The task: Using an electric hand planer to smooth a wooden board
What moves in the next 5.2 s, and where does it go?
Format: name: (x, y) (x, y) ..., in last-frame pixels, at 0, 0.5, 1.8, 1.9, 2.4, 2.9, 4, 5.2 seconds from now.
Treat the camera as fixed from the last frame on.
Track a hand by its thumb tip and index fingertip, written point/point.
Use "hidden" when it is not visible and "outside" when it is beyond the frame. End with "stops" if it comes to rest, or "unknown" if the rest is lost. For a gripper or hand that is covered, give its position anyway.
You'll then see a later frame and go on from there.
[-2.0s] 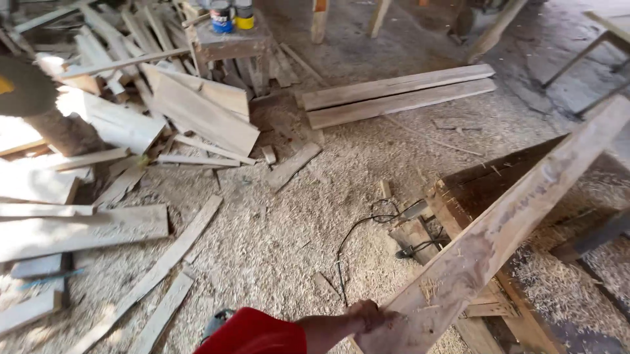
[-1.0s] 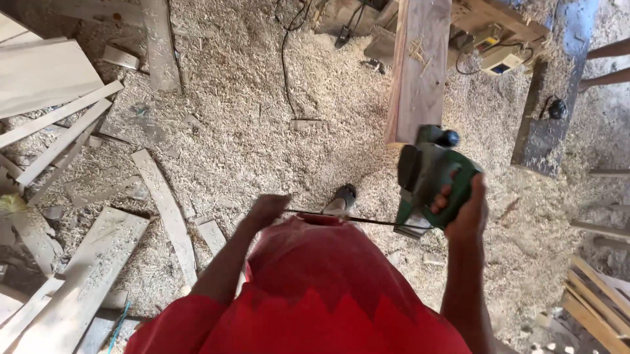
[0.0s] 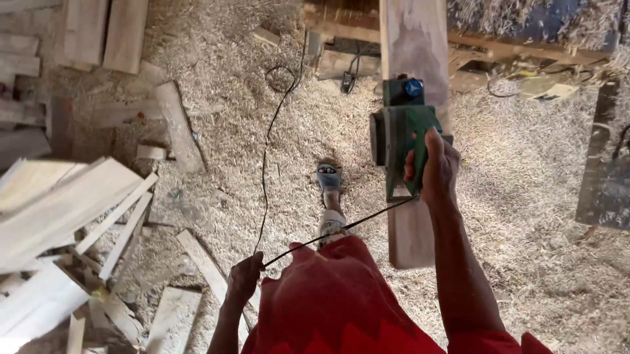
green electric hand planer: (407, 139) outside (442, 107) (430, 95) outside outside (422, 72) outside
black power cord: (300, 246) (300, 180) (310, 178) (308, 168) (297, 127) (305, 114) (310, 114) (373, 15)
left hand: (259, 255)/(263, 271) (274, 198)/(277, 208) (278, 181)/(275, 185) (282, 172)/(277, 175) (281, 131)/(279, 138) (287, 110)/(285, 114) (283, 80)/(283, 84) outside
right hand: (431, 130)/(411, 142) outside (475, 103)/(452, 117) (462, 89)/(441, 102) outside outside (446, 77)/(428, 90) outside

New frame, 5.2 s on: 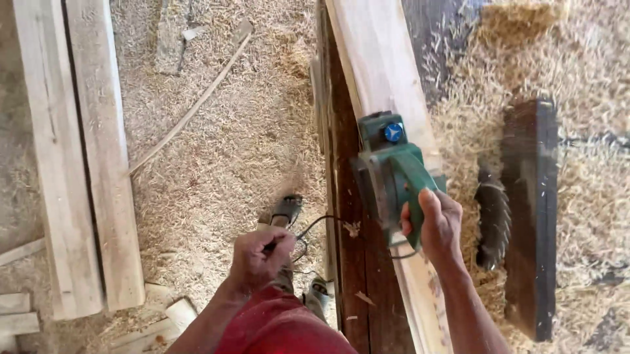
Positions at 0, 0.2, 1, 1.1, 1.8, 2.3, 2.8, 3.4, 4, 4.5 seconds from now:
green electric hand planer: (394, 179) (396, 121) (436, 281) (431, 263) (404, 188) (407, 83) outside (449, 245) (442, 203) (437, 158)
black power cord: (315, 222) (313, 198) (340, 256) (338, 252) (323, 206) (308, 178) (304, 146) (348, 224) (340, 223) (330, 207)
left hand: (293, 237)/(296, 243) (281, 224)/(286, 229) (317, 236)/(315, 237) (314, 230)/(312, 231) (300, 195)/(298, 197) (280, 178)/(281, 178) (264, 152)/(272, 158) (325, 189)/(325, 194) (319, 193)/(322, 193) (306, 184)/(307, 187)
right hand: (426, 186)/(406, 197) (425, 105)/(407, 139) (477, 321)/(454, 305) (471, 299)/(450, 285) (446, 218)/(426, 216) (460, 78)/(434, 87) outside (494, 279)/(474, 269) (488, 229)/(465, 222) (487, 181)/(463, 177)

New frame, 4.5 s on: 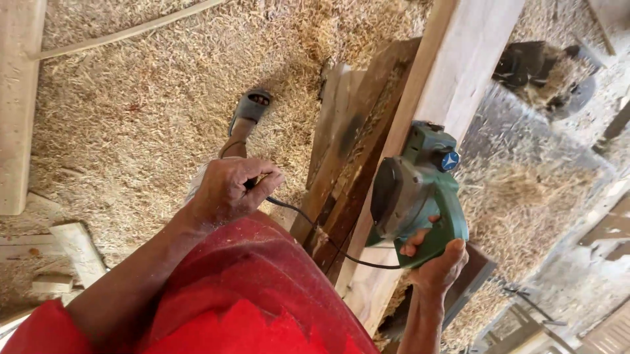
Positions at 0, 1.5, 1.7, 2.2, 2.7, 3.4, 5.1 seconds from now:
green electric hand planer: (418, 195) outside (428, 169) (391, 194) (421, 93) outside outside
black power cord: (295, 209) (283, 98) (294, 147) (300, 176) (289, 160) (293, 63) (245, 221)
left hand: (281, 177)/(279, 179) (252, 104)/(262, 112) (262, 112)/(267, 113) (291, 135)/(292, 141) (270, 125)/(269, 121) (245, 59)/(253, 62) (230, 150)/(234, 144)
right hand: (461, 243)/(430, 219) outside (475, 193)/(445, 182) (424, 224)/(401, 214) (469, 105)/(437, 105) outside outside

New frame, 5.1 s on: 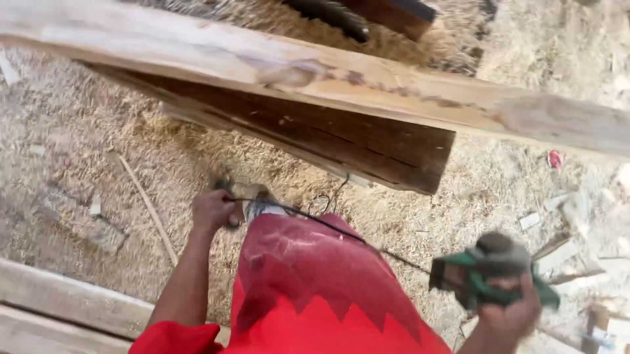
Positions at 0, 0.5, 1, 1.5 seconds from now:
green electric hand planer: (492, 276) outside outside outside
black power cord: (285, 207) (396, 280) (504, 317) (568, 280)
left hand: (235, 210)/(234, 205) (364, 262)/(354, 266) (444, 285)/(428, 284) (495, 236)/(481, 240)

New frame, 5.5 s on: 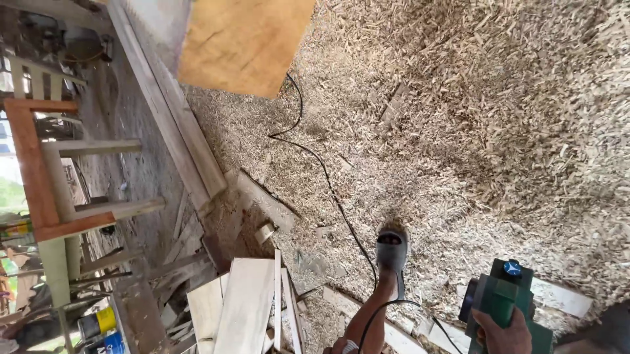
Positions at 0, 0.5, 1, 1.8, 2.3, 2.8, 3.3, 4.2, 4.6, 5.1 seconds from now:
green electric hand planer: (502, 310) (512, 305) (522, 277) (485, 231) (218, 54) outside outside outside outside outside
black power cord: (384, 305) (390, 295) (328, 220) (259, 234) (156, 156) (135, 100) (140, 80) (151, 82) (137, 37) (130, 35)
right hand: (474, 307)/(495, 311) (485, 296)/(498, 307) (553, 248)/(541, 263) outside/(559, 218) (210, 42)/(226, 93) outside outside outside outside outside

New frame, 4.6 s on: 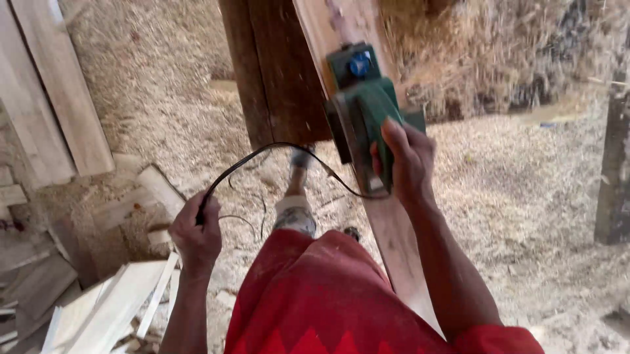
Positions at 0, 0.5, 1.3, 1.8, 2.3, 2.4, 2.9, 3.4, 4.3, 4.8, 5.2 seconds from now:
green electric hand planer: (366, 116) outside (428, 265) (363, 84) (396, 200) (414, 258) (396, 226) (330, 37) (431, 190) (428, 243) (420, 162)
black power cord: (251, 155) (218, 117) (297, 216) (230, 155) (258, 194) (282, 210) (279, 213) (210, 154) (287, 179) (316, 202) (306, 173)
left hand: (214, 196)/(209, 192) (186, 190)/(186, 182) (250, 210)/(255, 201) (186, 211)/(184, 202) (209, 211)/(213, 205) (242, 215)/(244, 206) (242, 222)/(242, 217) (190, 208)/(186, 200) (233, 191)/(233, 182) (276, 206)/(278, 200) (254, 200)/(253, 191)
right hand: (389, 119)/(376, 149) outside (456, 308)/(434, 307) (385, 68)/(379, 108) (429, 214)/(415, 241) (447, 292)/(436, 299) (414, 250)/(410, 270) (352, 3)/(347, 51) (458, 175)/(448, 205) (451, 265)/(441, 279) (430, 172)/(426, 197)

